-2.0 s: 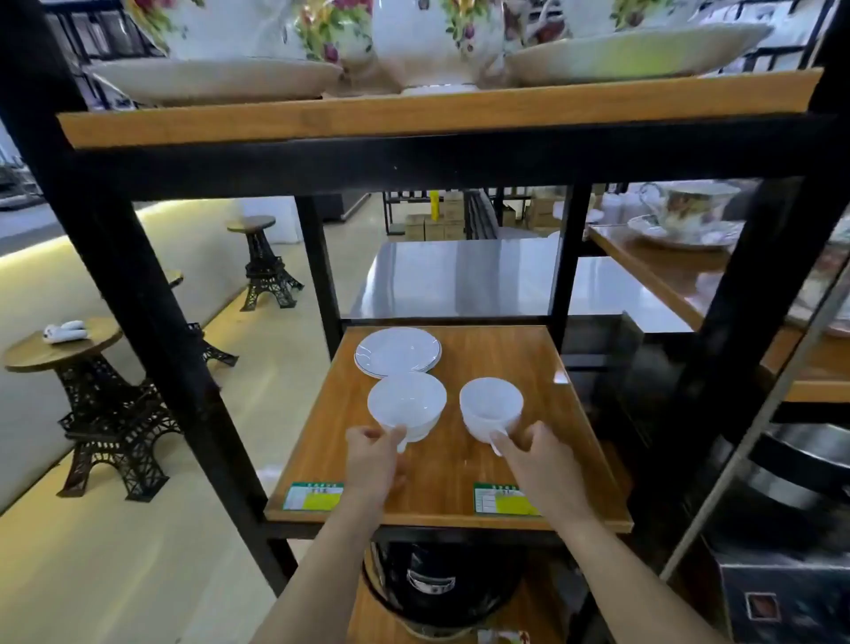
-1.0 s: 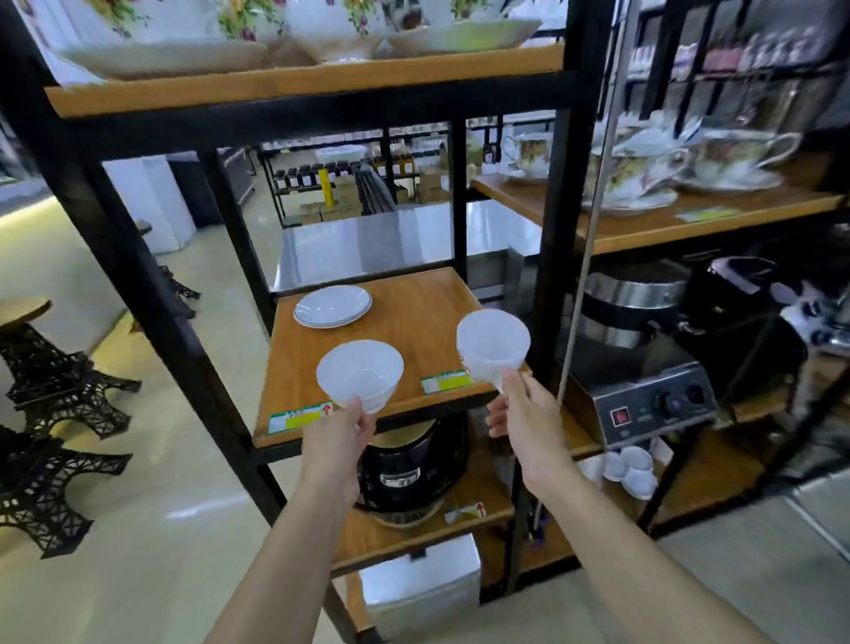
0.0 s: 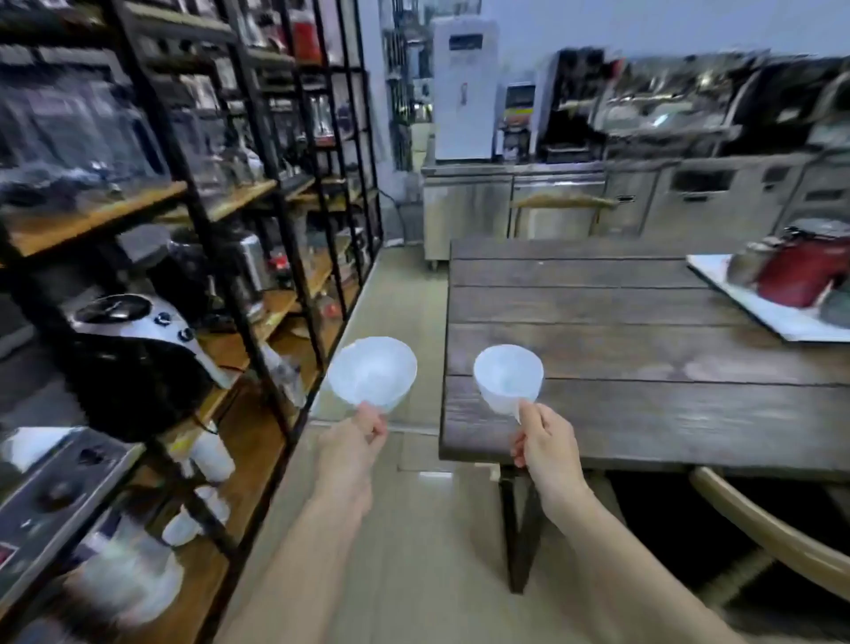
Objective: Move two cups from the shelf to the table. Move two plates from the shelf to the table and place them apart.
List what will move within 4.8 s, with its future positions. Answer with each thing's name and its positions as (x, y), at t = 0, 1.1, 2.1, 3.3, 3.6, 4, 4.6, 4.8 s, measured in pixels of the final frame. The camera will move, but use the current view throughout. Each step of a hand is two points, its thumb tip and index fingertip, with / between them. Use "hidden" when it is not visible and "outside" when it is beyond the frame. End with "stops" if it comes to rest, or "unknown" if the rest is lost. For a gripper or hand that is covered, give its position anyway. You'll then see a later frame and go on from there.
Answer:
wide white cup: (372, 373) (518, 334) stops
small white cup with logo: (509, 378) (598, 336) (596, 345) stops
left hand: (377, 414)/(384, 419) (524, 354)/(526, 358) (487, 336)/(450, 329) unknown
right hand: (523, 402)/(519, 431) (603, 360)/(599, 355) (554, 321)/(568, 291) unknown

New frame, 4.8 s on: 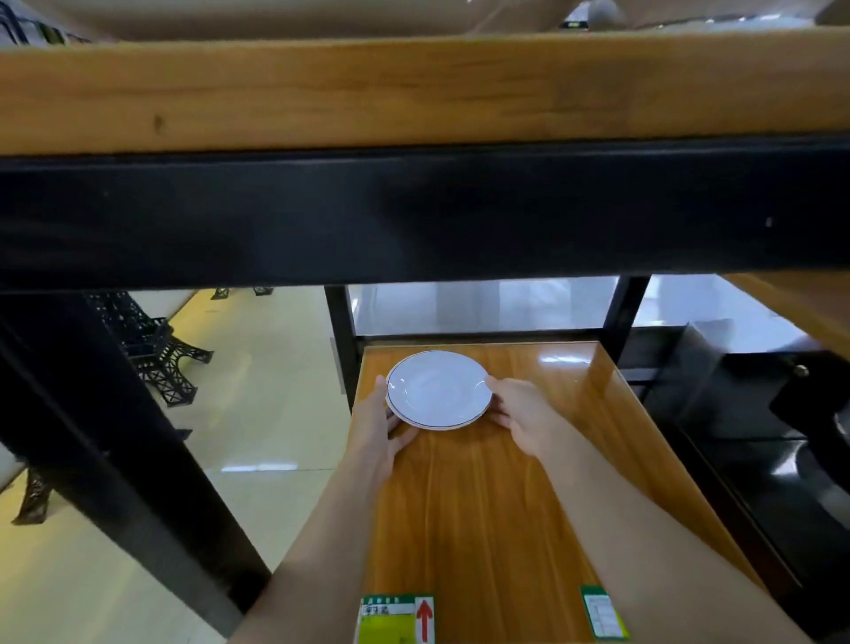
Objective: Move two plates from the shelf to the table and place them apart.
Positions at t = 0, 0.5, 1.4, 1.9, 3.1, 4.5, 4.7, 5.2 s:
dark-rimmed white saucer: (438, 389) (457, 424) outside hidden hidden hidden hidden hidden
left hand: (388, 376)/(386, 385) (425, 444)/(405, 426) outside unknown
right hand: (480, 377)/(486, 385) (495, 419)/(505, 409) outside unknown

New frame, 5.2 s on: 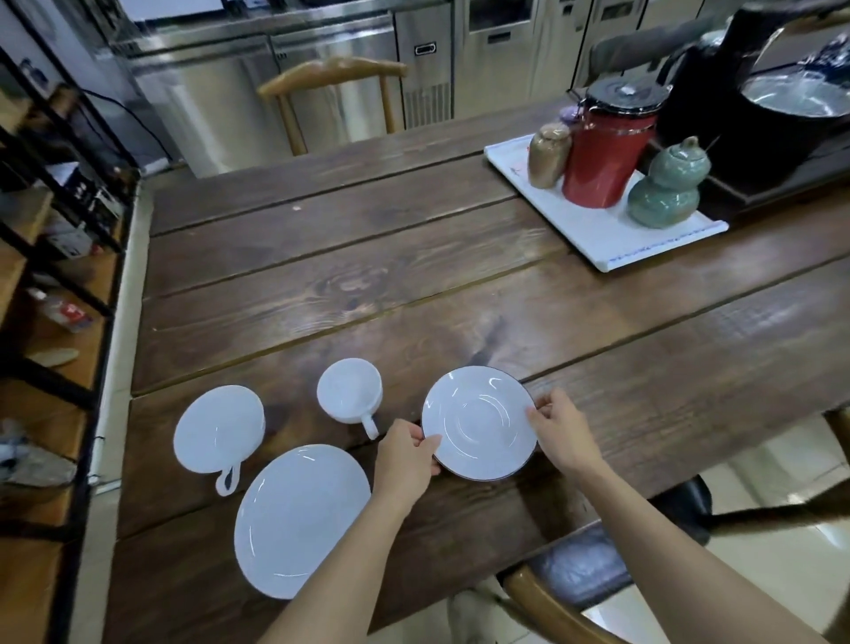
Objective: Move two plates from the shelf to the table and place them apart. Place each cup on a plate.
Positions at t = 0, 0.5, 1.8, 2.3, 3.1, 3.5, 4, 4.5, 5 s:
wide white cup: (219, 430) (219, 430) (219, 430) (219, 430) (219, 430) (219, 430) (231, 431) (285, 489) (298, 499)
small white cup with logo: (349, 392) (349, 392) (411, 369) (475, 411) (467, 420) stops
left hand: (434, 432)/(427, 436) (378, 398)/(378, 416) (391, 379)/(383, 362) (454, 418)/(449, 400) (340, 387)/(347, 385) (174, 425)/(142, 422) (182, 435)/(188, 435) (242, 480)/(243, 491) (252, 499)/(250, 501)
right hand: (529, 407)/(531, 410) (489, 379)/(493, 386) (439, 394)/(446, 420) (500, 439)/(509, 469) (462, 376)/(463, 382) (234, 401)/(265, 391) (247, 405)/(256, 405) (313, 449)/(313, 469) (322, 460)/(329, 470)

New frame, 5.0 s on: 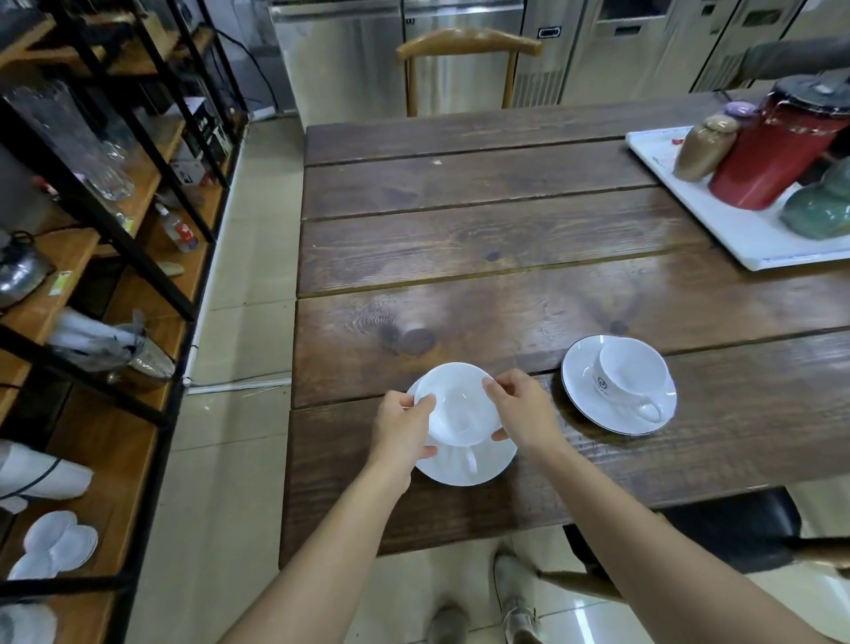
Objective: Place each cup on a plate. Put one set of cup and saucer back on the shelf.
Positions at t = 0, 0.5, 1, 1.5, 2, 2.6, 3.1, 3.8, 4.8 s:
wide white cup: (458, 405) (458, 404) (392, 401) outside hidden hidden hidden hidden hidden
plain white saucer: (461, 437) (458, 432) (399, 429) outside hidden hidden hidden hidden hidden
left hand: (429, 393)/(423, 396) (431, 409)/(417, 418) (365, 427)/(342, 420) outside unknown
right hand: (487, 376)/(488, 387) (481, 388)/(492, 405) (410, 391)/(422, 375) outside unknown

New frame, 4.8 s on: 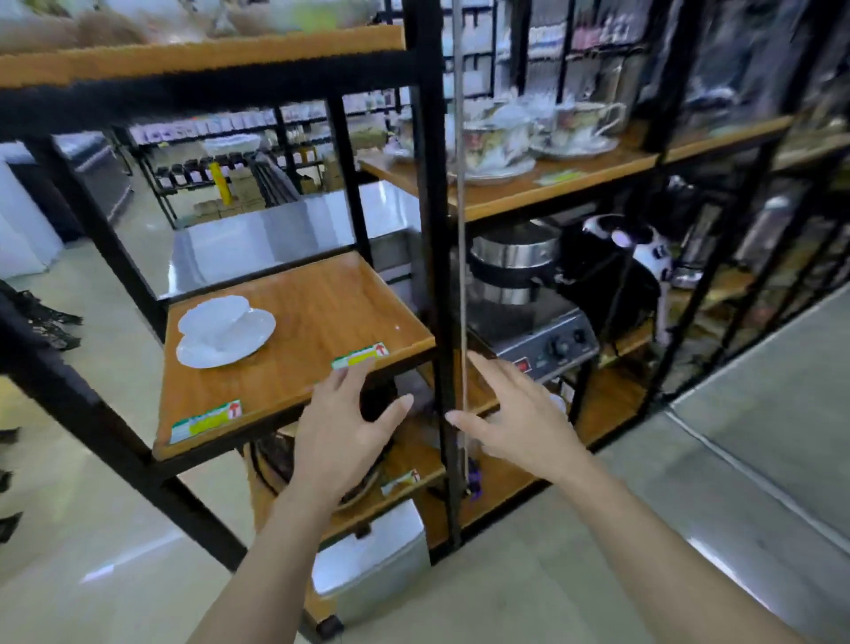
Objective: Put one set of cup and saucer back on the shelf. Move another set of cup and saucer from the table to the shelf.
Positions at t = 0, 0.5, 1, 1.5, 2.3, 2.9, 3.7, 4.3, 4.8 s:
small white cup with logo: hidden hidden hidden hidden outside outside (464, 359) (331, 297) (328, 288)
dark-rimmed white saucer: hidden hidden hidden hidden outside outside (466, 382) (338, 317) (334, 307)
left hand: (413, 393)/(381, 350) outside unknown
right hand: (445, 405)/(468, 341) outside unknown

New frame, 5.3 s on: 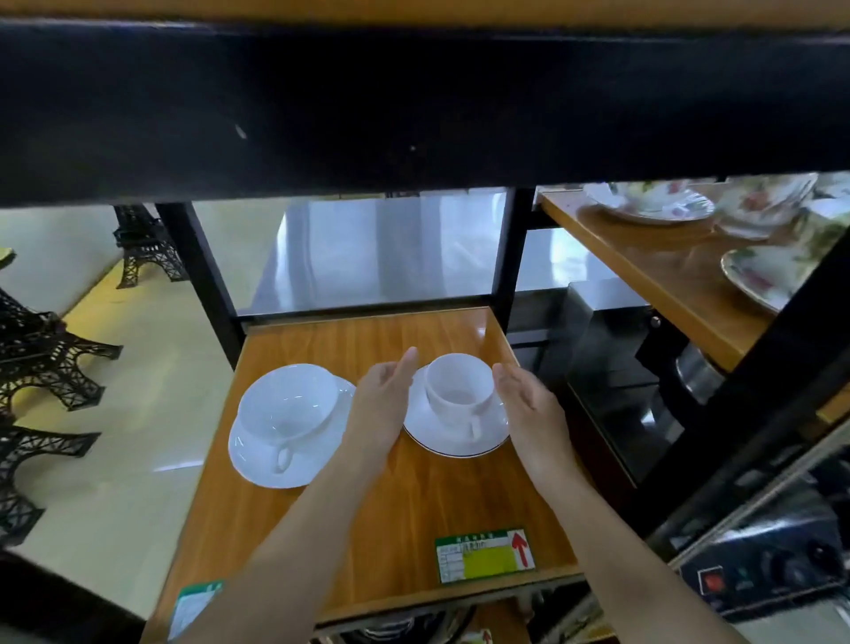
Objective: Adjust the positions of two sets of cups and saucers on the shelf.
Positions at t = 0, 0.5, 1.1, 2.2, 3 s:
wide white cup: (288, 405) (288, 405) (290, 408) (277, 406) (271, 405)
left hand: (411, 346)/(415, 375) (394, 355)/(382, 348) (219, 380)/(246, 392) (188, 411)/(231, 420) (392, 408)/(385, 411)
right hand: (494, 366)/(500, 359) (500, 364)/(507, 350) (324, 380)/(321, 380) (337, 438)/(342, 432) (522, 393)/(526, 392)

